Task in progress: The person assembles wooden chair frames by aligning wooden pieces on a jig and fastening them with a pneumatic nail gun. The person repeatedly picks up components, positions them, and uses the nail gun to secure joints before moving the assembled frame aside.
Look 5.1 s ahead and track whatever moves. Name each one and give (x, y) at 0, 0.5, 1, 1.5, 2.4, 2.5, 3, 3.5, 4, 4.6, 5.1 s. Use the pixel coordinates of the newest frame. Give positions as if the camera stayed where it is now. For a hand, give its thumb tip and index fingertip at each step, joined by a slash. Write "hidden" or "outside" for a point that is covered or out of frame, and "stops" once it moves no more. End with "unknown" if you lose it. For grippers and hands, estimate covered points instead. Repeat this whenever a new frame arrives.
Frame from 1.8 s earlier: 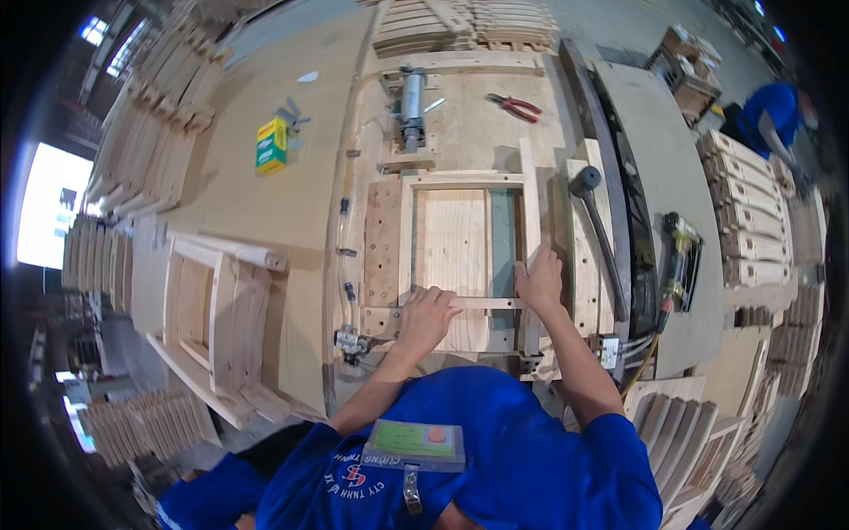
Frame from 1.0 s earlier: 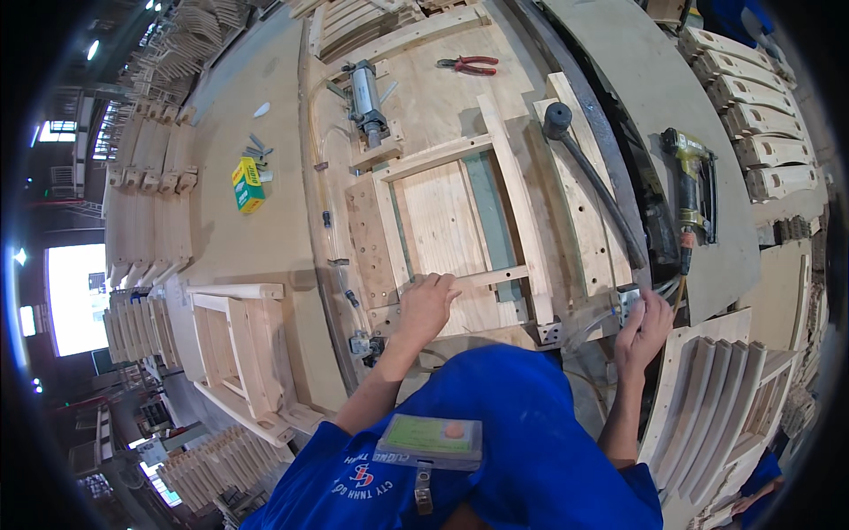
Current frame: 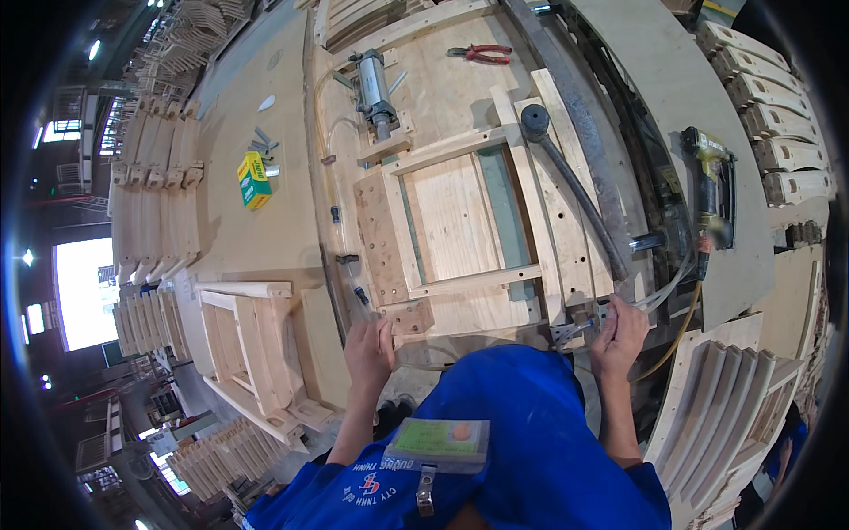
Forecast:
black rubber mallet: (566, 172) (566, 172) (566, 172) (566, 172) (566, 172) (566, 172) (566, 172) (566, 172) (566, 172) (584, 143) (583, 204)
left hand: (393, 328)/(390, 321) (352, 320)/(370, 320) (355, 344)/(367, 344) (366, 350)/(372, 354) (381, 353)/(378, 353) (383, 352)/(378, 353) (385, 349)/(382, 350) (385, 353)/(382, 353) (387, 349)/(383, 353) (452, 320)/(451, 311) (471, 269)/(485, 268)
right hand: (612, 311)/(614, 296) (612, 314)/(613, 300) (612, 312)/(613, 298) (613, 313)/(614, 299) (610, 319)/(609, 303) (613, 320)/(610, 302) (621, 321)/(622, 297) (634, 326)/(635, 296) (623, 345)/(620, 306) (601, 183)/(608, 156) (582, 212)/(579, 212)

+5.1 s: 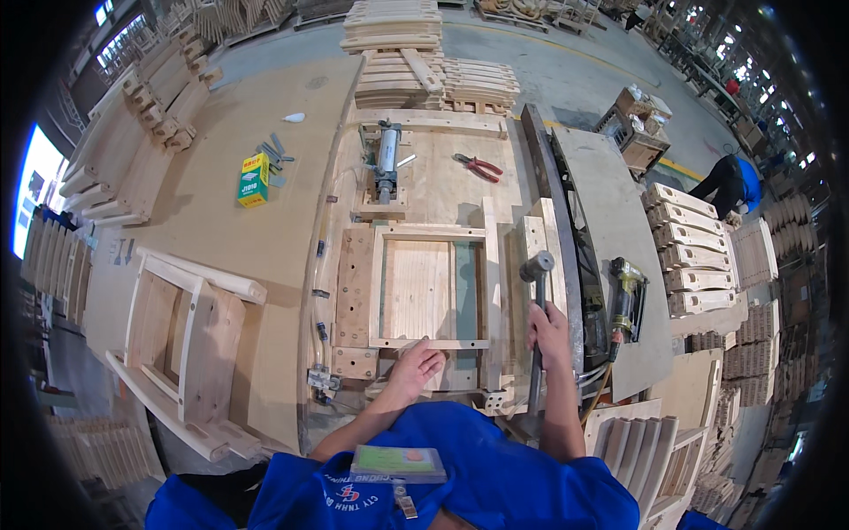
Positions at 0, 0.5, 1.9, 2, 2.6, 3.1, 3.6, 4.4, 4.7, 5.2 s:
wooden chair side frame: (432, 288) (458, 237) (424, 240) (432, 244) (420, 240) (419, 262) (468, 216) (485, 240) (489, 265) (491, 292)
black rubber mallet: (539, 298) (607, 333) (586, 263) (609, 267) (534, 288) (507, 331) stops
left hand: (424, 336)/(430, 340) (448, 251)/(450, 247) (517, 103)/(504, 151) (529, 101)/(516, 146) (380, 99)/(408, 153) (242, 178)/(324, 240) (313, 274)/(306, 201) (406, 284)/(400, 230) (425, 317)/(426, 273) (473, 343)/(475, 314)
right hand: (532, 306)/(528, 306) (597, 344)/(595, 336) (571, 295)/(567, 295) (586, 299)/(580, 297) (524, 305)/(529, 303) (532, 260)/(526, 252) (554, 210)/(567, 197) (533, 236)/(550, 218) (516, 256)/(536, 244) (536, 283)/(553, 275)

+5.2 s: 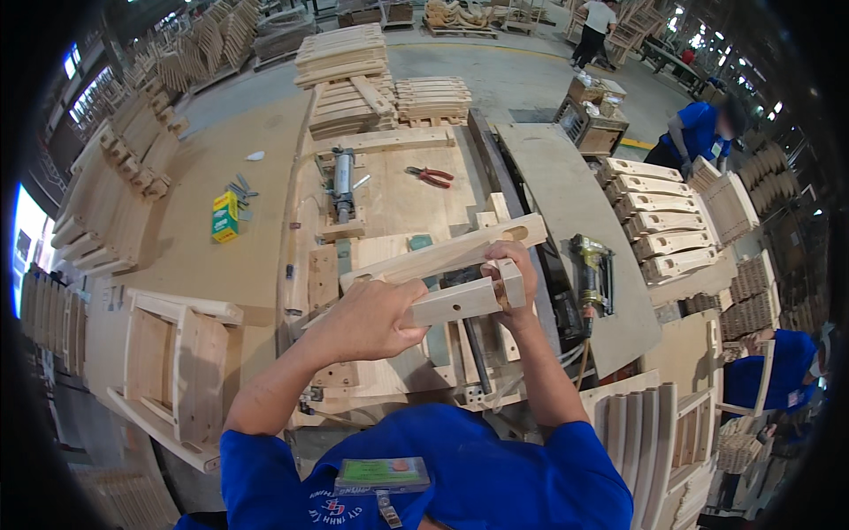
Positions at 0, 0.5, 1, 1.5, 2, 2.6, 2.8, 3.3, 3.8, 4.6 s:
wooden chair side frame: (431, 281) (437, 285) (439, 302) (440, 292) (443, 272) (436, 258) (436, 248) (428, 234) (428, 226) (429, 217)
left hand: (419, 330)/(418, 303) (434, 339)/(428, 315) (440, 379)/(433, 364) (434, 361)/(426, 344) (426, 342)/(416, 318) (420, 330)/(409, 305) (415, 308)/(405, 278) (413, 287)/(399, 257) (409, 272)/(399, 240) (411, 255)/(399, 224)
right hand: (479, 267)/(491, 255) (489, 273)/(505, 252) (483, 306)/(511, 264) (484, 282)/(509, 248) (507, 291)/(517, 252) (521, 279)/(526, 262) (514, 262)/(515, 238) (509, 204)/(493, 196) (493, 201)/(484, 188) (504, 188)/(491, 179)

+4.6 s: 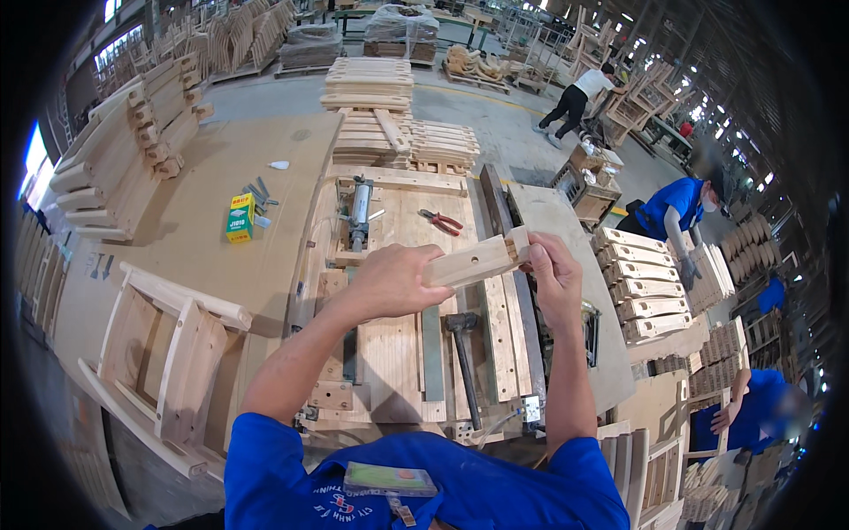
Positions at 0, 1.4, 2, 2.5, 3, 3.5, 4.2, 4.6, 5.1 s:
wooden chair side frame: (467, 262) (348, 291) (385, 320) (415, 335) (407, 331) (400, 331) stops
black rubber mallet: (464, 358) (480, 336) (517, 300) stops
left hand: (447, 294)/(435, 264) (273, 285)/(281, 284) (329, 303)/(338, 309) (372, 315)/(361, 315) (414, 389)/(402, 376) (398, 388)/(390, 380) (387, 387)/(388, 374) (388, 386)/(385, 375) (359, 311)/(349, 283)
right hand: (535, 248)/(523, 238) (475, 358)/(481, 354) (484, 323)/(491, 317) (472, 349)/(482, 341) (462, 340)/(473, 326) (450, 351)/(466, 328) (402, 391)/(402, 377) (401, 310)/(404, 289) (383, 288)/(381, 281)

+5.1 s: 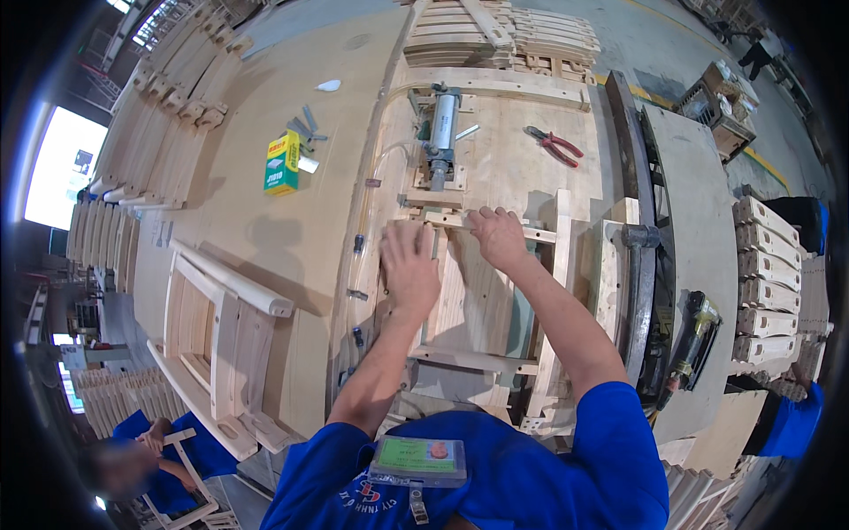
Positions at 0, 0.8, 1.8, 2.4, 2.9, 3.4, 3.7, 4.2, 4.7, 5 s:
black rubber mallet: (639, 278) (639, 278) (639, 278) (639, 278) (645, 275) (466, 231) (448, 230) (621, 321) (584, 319) (657, 323)
left hand: (440, 263)/(428, 230) (370, 384)/(365, 369) (431, 303)/(419, 280) (432, 273)/(422, 241) (441, 273)/(420, 245) (440, 275)/(417, 248) (434, 276)/(413, 249) (438, 277)/(416, 250) (498, 343)/(494, 328) (495, 345)/(491, 333)
right hand: (475, 233)/(473, 223) (485, 241)/(480, 214) (494, 253)/(492, 232) (619, 336)/(631, 320) (639, 285)/(646, 282) (474, 254)/(484, 251) (448, 257)/(463, 265) (637, 317)/(610, 334) (610, 298)/(596, 315) (647, 321)/(643, 324)

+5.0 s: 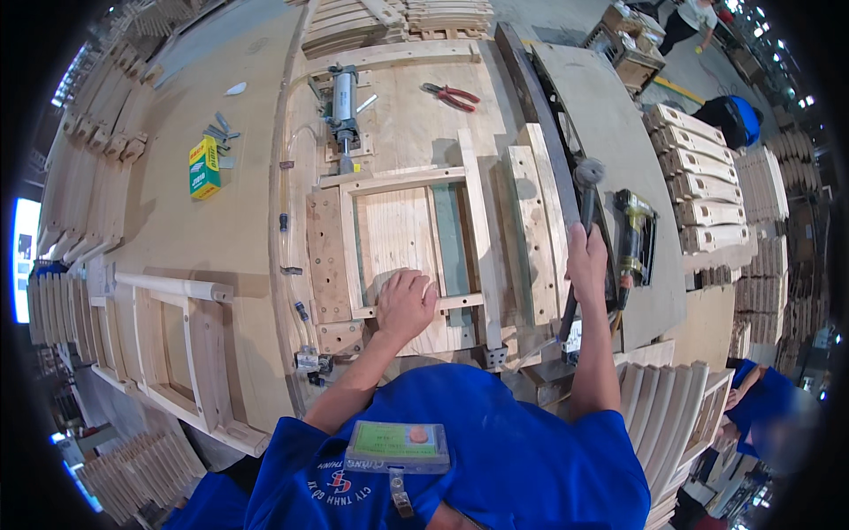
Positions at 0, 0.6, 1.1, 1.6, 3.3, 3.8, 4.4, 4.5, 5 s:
wooden chair side frame: (413, 245) (412, 244) (417, 242) (414, 241) (437, 245) (413, 243) stops
black rubber mallet: (585, 223) (560, 222) stops
yellow and black pneumatic nail gun: (634, 235) (634, 235) (633, 220) (486, 199) (361, 180) (612, 219) (638, 247) stops
left hand: (433, 289)/(426, 280) (431, 289)/(425, 280) (434, 287)/(427, 281) (440, 265)/(440, 257) (404, 187)/(410, 180) (366, 300)/(361, 286) (342, 354)/(339, 346) stops
right hand: (574, 223)/(572, 230) (601, 226)/(617, 214) (629, 230)/(647, 213) (494, 215)/(499, 207) (379, 188)/(377, 172) (603, 223)/(614, 211) (628, 243)/(650, 227) (622, 249)/(645, 232) (628, 261)/(648, 244)

